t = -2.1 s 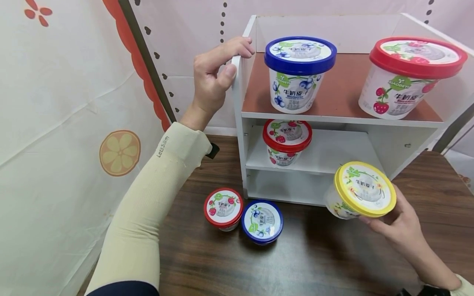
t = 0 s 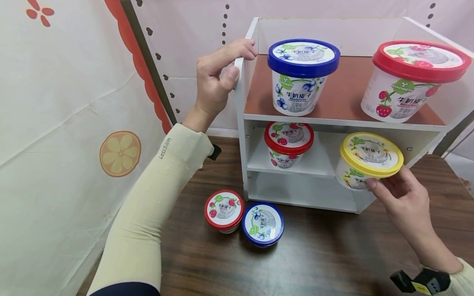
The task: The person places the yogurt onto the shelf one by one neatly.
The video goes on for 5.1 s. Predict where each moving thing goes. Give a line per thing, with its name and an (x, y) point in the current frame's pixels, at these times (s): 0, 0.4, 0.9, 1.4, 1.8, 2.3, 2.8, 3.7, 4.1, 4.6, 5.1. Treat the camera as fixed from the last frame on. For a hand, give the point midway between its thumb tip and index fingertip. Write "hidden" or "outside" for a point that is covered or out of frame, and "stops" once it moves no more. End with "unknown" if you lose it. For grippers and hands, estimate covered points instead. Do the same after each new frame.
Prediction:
yellow-lidded yogurt cup: (369, 161) (371, 157) (368, 152) (365, 150) stops
blue-lidded blueberry yogurt cup: (263, 225) (263, 225) (263, 225) (263, 225) (263, 225) (263, 225) (263, 225) (263, 227) (273, 222) (283, 194) (279, 185)
right hand: (363, 169) (365, 164) (361, 156) (367, 163) (370, 177) (357, 199) (294, 216) (261, 218) (270, 215) (282, 190) (278, 184)

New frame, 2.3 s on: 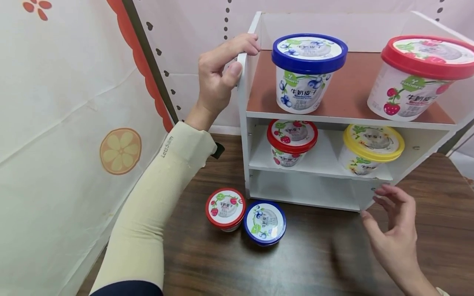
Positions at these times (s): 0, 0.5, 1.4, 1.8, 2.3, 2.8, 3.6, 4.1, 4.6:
blue-lidded blueberry yogurt cup: (265, 224) (265, 224) (265, 226) (275, 221) (285, 193) (281, 184) (275, 179) stops
right hand: (362, 198) (296, 215) (263, 217) (272, 214) (284, 189) (280, 182) (290, 180) (242, 217) (221, 213)

